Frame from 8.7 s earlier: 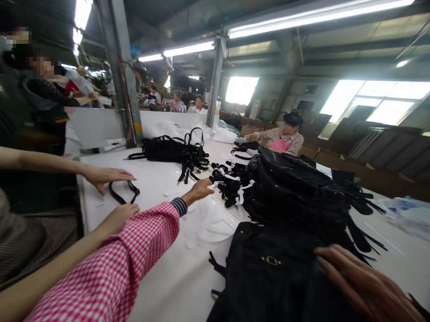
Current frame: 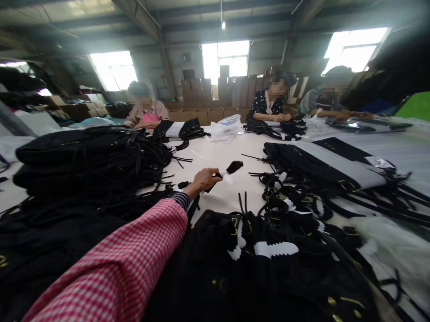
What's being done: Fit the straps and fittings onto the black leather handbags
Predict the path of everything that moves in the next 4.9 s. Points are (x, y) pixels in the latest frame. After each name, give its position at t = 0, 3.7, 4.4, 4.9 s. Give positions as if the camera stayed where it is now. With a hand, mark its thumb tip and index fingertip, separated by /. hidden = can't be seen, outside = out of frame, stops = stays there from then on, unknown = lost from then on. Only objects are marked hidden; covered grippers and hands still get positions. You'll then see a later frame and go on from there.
black leather handbag with beige lining: (269, 282) (269, 282) outside outside

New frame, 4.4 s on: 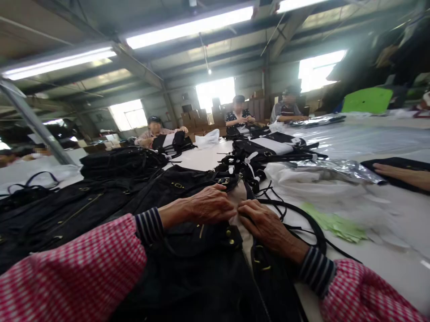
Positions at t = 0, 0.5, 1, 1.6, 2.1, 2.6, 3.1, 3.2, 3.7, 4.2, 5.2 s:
black leather handbag with beige lining: (208, 264) (196, 253) (192, 233) (191, 234) (196, 228) (198, 222) (199, 219) (198, 217) (194, 219) (190, 250) (196, 241)
folded black strap with white tie: hidden hidden hidden hidden hidden hidden (249, 163) (249, 163) (247, 157) (280, 212) (274, 237)
left hand: (234, 213)/(222, 216) (208, 205)/(217, 205) (212, 191)/(216, 193) (217, 185)/(216, 186) (223, 185)/(221, 185) (229, 183)/(230, 185) (231, 187)/(232, 193) (231, 187)/(232, 192) stops
right hand: (241, 215)/(238, 215) (242, 217)/(238, 218) (232, 185)/(224, 180) (229, 184)/(232, 188) (233, 181)/(232, 184) (232, 179)/(232, 182) (246, 163)/(246, 163) (251, 156)/(250, 155) (246, 151)/(249, 150) (285, 198)/(299, 196) (257, 208)/(259, 200)

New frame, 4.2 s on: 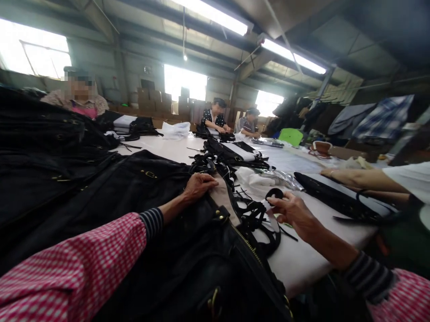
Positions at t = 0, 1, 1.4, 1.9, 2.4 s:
black leather handbag with beige lining: (178, 250) (184, 247) (189, 245) (195, 247) (195, 247)
folded black strap with white tie: (263, 207) (260, 228) (249, 215) (247, 213) (245, 214)
right hand: (267, 196)/(273, 196) (244, 205)/(243, 198) (235, 191)/(232, 177) (232, 194)/(230, 177) (226, 191)/(225, 178)

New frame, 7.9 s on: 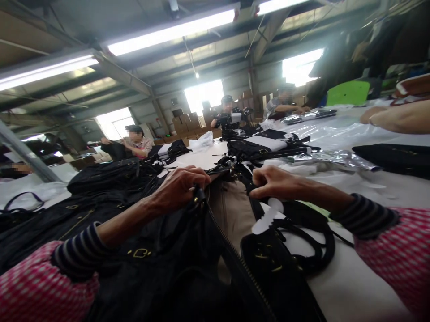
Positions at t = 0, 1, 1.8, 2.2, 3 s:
black leather handbag with beige lining: (195, 255) (207, 238) (221, 228) (226, 237) (228, 244)
left hand: (196, 190)/(199, 196) (232, 212)/(235, 195) (231, 156)/(229, 159) (234, 157)/(233, 161) (229, 164)/(228, 166)
right hand: (251, 197)/(260, 191) (239, 195)/(239, 199) (241, 164)/(238, 164) (250, 171)/(248, 172) (250, 186)/(253, 192)

